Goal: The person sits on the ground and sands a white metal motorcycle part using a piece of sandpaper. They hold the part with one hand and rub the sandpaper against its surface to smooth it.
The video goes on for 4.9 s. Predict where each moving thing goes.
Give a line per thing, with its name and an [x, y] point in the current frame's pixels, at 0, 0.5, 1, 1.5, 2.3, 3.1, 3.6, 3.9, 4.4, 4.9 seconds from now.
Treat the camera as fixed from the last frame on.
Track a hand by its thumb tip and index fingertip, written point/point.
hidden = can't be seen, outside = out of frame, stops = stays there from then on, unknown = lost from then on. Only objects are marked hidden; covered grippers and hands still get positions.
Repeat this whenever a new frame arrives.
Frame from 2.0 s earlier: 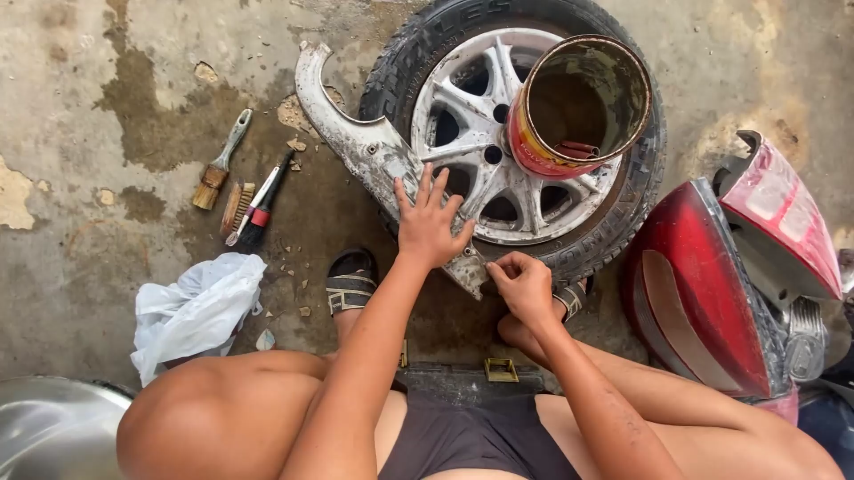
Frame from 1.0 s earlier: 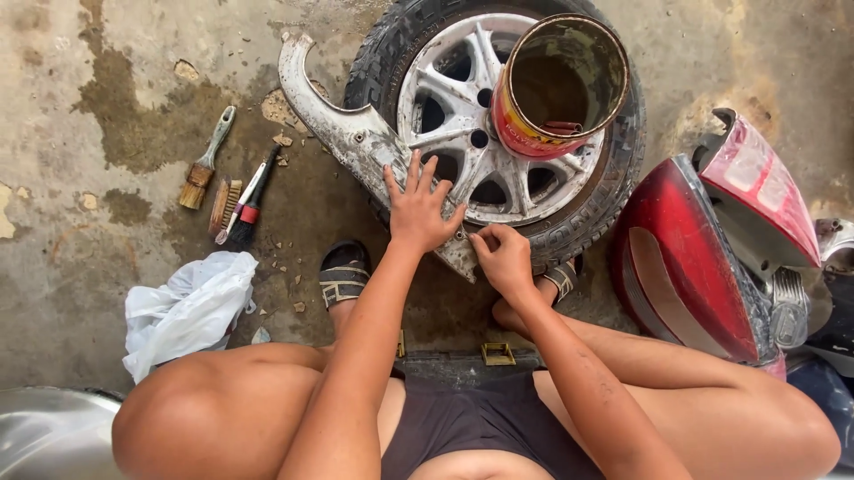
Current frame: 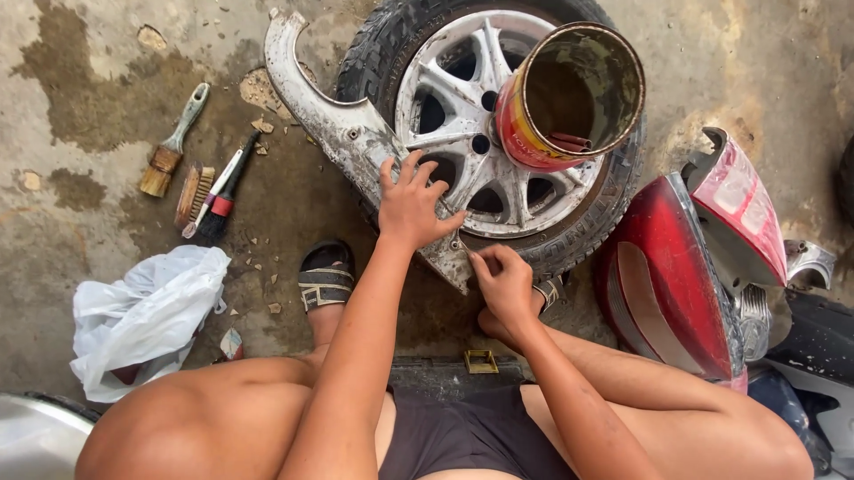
reddish-brown sandpaper piece: [478, 257] [474, 250] [468, 231] [469, 236] [464, 234] [467, 225] [464, 225] [471, 236] [485, 263] [468, 248]
right hand: [473, 256]/[476, 259] [469, 254]/[473, 255] [461, 234]/[463, 240] [462, 238]/[463, 242] [459, 236]/[463, 242] [468, 224]/[468, 228] [461, 228]/[463, 232] [470, 240]/[469, 243] [491, 275]/[484, 255] [471, 260]/[463, 247]

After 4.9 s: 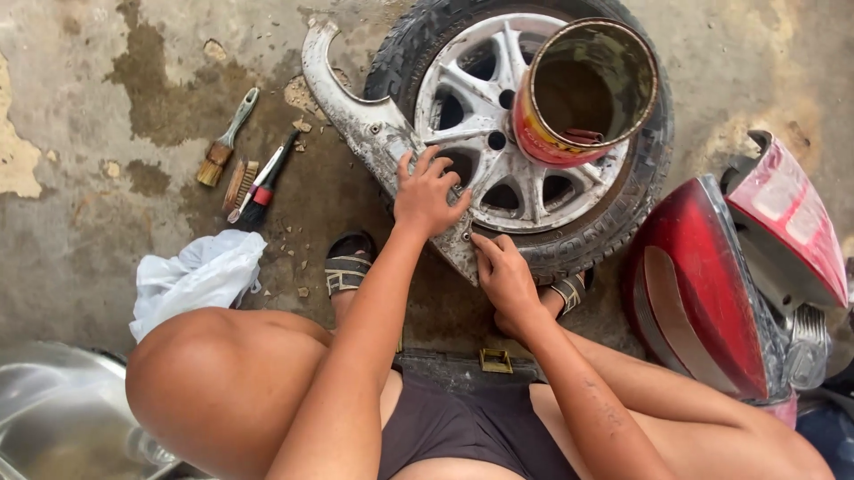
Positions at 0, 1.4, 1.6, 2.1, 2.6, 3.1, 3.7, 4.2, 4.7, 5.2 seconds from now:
white metal motorcycle part: [384, 143] [371, 140] [374, 147] [381, 146] [389, 151] [380, 140] [370, 138] [358, 141] stops
reddish-brown sandpaper piece: [478, 239] [489, 237] [483, 229] [489, 234] [484, 246] [481, 231] [477, 228] [480, 230] [479, 220] [478, 218]
left hand: [469, 191]/[457, 186] [468, 190]/[457, 179] [467, 195]/[456, 182] [457, 184]/[441, 148] [459, 202]/[440, 154] [455, 195]/[438, 149] [446, 189]/[436, 152] stops
right hand: [480, 251]/[473, 237] [488, 261]/[482, 240] [482, 247]/[477, 230] [488, 252]/[480, 233] [483, 261]/[477, 244] [481, 248]/[471, 231] [479, 244]/[470, 231] [492, 249]/[483, 253] [483, 235]/[475, 233] [480, 233]/[482, 234]

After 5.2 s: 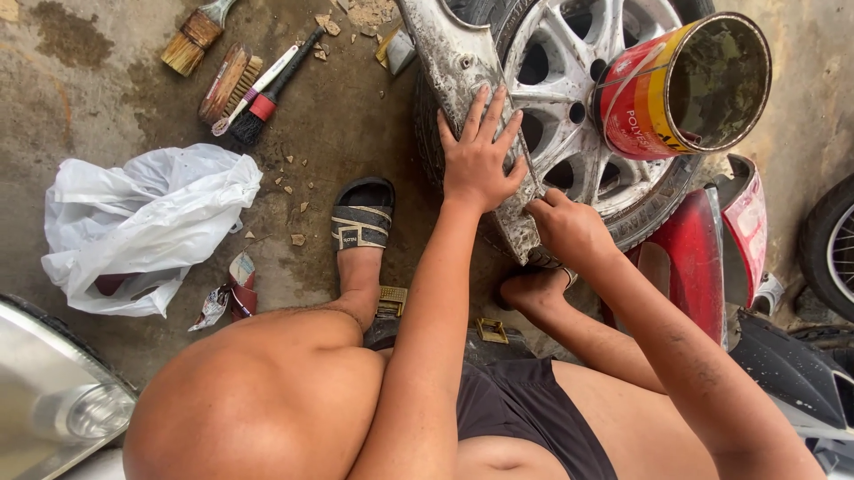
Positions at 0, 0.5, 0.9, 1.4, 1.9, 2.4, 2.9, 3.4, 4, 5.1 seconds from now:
reddish-brown sandpaper piece: [539, 197] [537, 200] [537, 199] [571, 198] [567, 243] [583, 255] [595, 277] [585, 245] [657, 168] hidden
left hand: [523, 156]/[523, 115] [524, 155]/[525, 113] [524, 156]/[524, 113] [519, 156]/[525, 112] [520, 154]/[524, 112] [609, 212]/[601, 222] [624, 246]/[611, 251] [619, 236]/[598, 233] [670, 178]/[643, 173] [639, 80]/[629, 81]
right hand: [538, 213]/[538, 215] [546, 218]/[534, 214] [548, 219]/[532, 211] [562, 197]/[562, 186] [571, 245]/[586, 220] [586, 246]/[588, 246] [602, 266]/[590, 280] [562, 277]/[559, 283] [640, 189]/[654, 180] [650, 102]/[649, 91]

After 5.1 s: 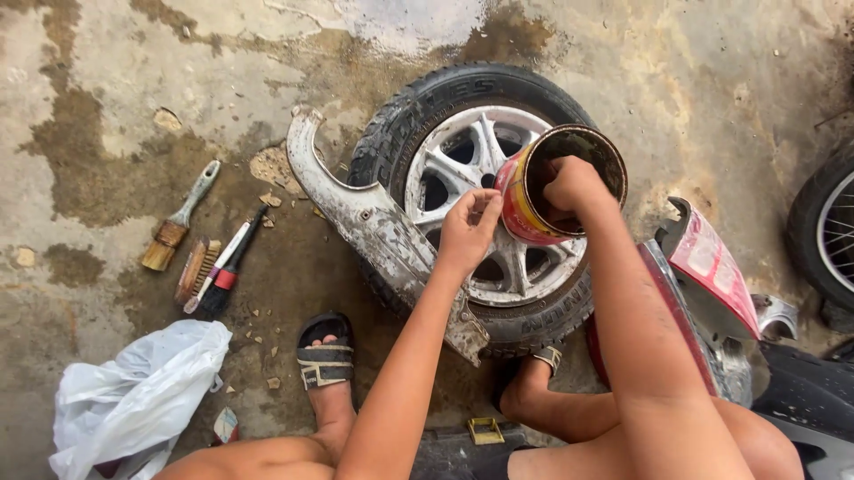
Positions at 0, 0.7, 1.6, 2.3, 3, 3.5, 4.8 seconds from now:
reddish-brown sandpaper piece: hidden hidden [511, 303] [495, 316] [492, 328] [482, 320] [484, 310]
left hand: [499, 196]/[499, 195] [466, 204]/[468, 201] [464, 307]/[443, 258] [458, 288]/[449, 254] [456, 285]/[450, 257] [455, 285]/[447, 259] [454, 264]/[433, 236]
right hand: [546, 190]/[545, 180] [558, 184]/[540, 169] [500, 326]/[486, 313] [510, 331]/[489, 321] [482, 347]/[481, 334] [470, 336]/[474, 314] [474, 327]/[471, 304]

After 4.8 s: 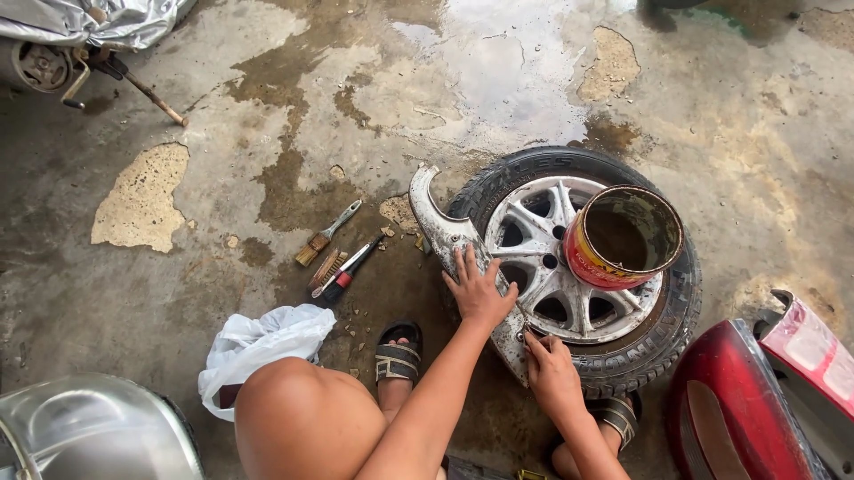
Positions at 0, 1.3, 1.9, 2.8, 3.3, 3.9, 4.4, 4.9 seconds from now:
reddish-brown sandpaper piece: [538, 340] [532, 347] [530, 344] [536, 338] [536, 336] [534, 336] [535, 333] [572, 343]
right hand: [527, 353]/[527, 333] [510, 361]/[523, 343] [515, 360]/[524, 343] [524, 351]/[527, 339] [524, 351]/[526, 341] [524, 349]/[526, 338] [527, 347]/[529, 339] [556, 346]/[561, 328]

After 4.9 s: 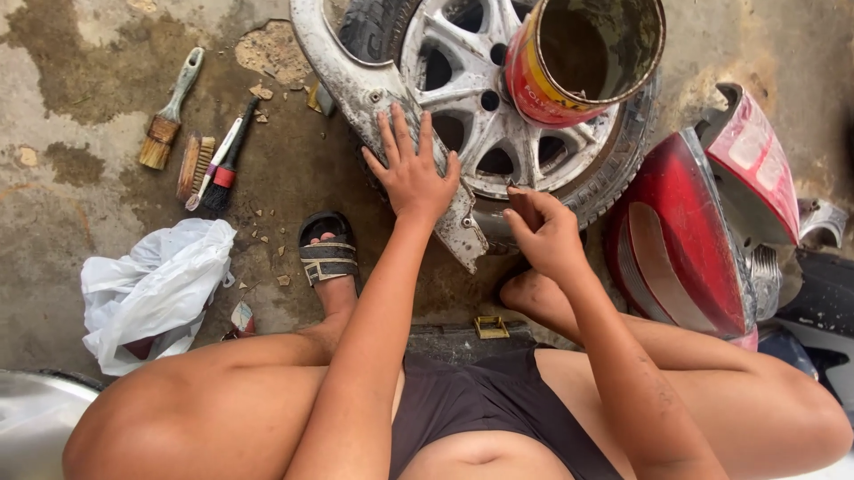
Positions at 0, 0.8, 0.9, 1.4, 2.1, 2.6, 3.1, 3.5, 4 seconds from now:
reddish-brown sandpaper piece: [524, 208] [515, 237] [513, 237] [482, 210] [475, 206] [481, 201] [480, 201] [471, 213] [472, 214]
right hand: [507, 214]/[511, 192] [510, 226]/[498, 216] [509, 227]/[499, 213] [480, 226]/[474, 216] [477, 226]/[473, 219] [473, 220]/[473, 212] [482, 219]/[475, 208] [478, 234]/[470, 221] [469, 231]/[471, 222]

